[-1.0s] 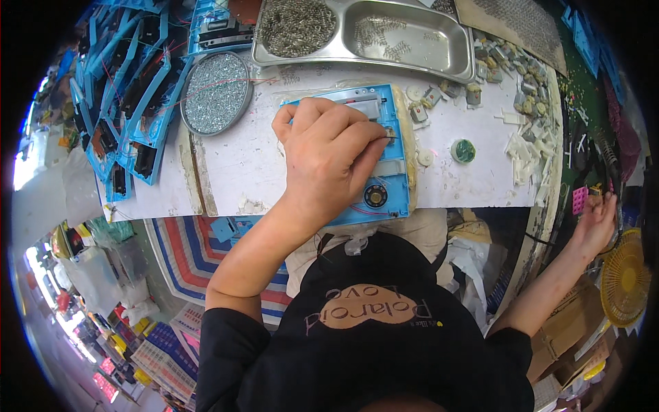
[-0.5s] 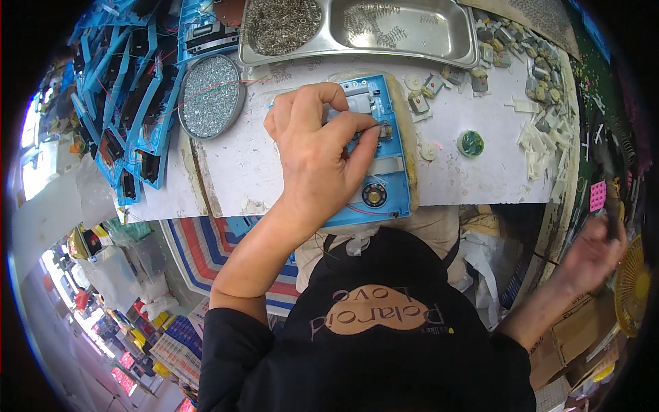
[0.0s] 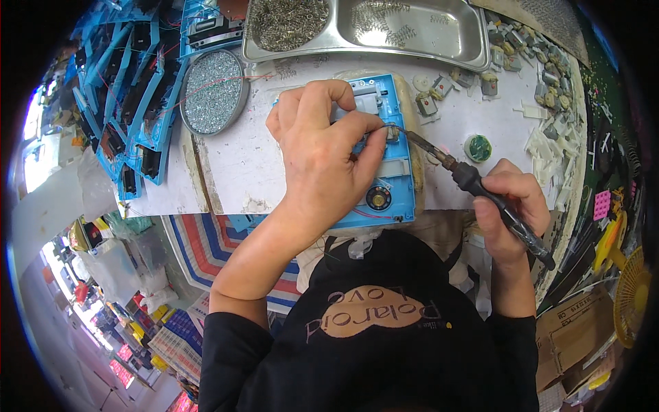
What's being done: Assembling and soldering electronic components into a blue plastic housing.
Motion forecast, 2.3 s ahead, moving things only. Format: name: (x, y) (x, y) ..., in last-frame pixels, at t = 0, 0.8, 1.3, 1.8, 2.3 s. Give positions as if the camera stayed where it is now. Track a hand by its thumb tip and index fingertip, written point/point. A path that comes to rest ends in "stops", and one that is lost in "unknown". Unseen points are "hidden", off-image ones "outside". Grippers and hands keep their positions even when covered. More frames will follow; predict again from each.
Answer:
left hand: (374, 136)/(373, 129) (374, 135)/(375, 126) (374, 135)/(377, 123) (377, 155)/(376, 146) (383, 157)/(380, 144)
right hand: (469, 203)/(486, 180) (470, 199)/(486, 177) (481, 199)/(499, 177) (478, 201)/(496, 179) (468, 212)/(486, 190)

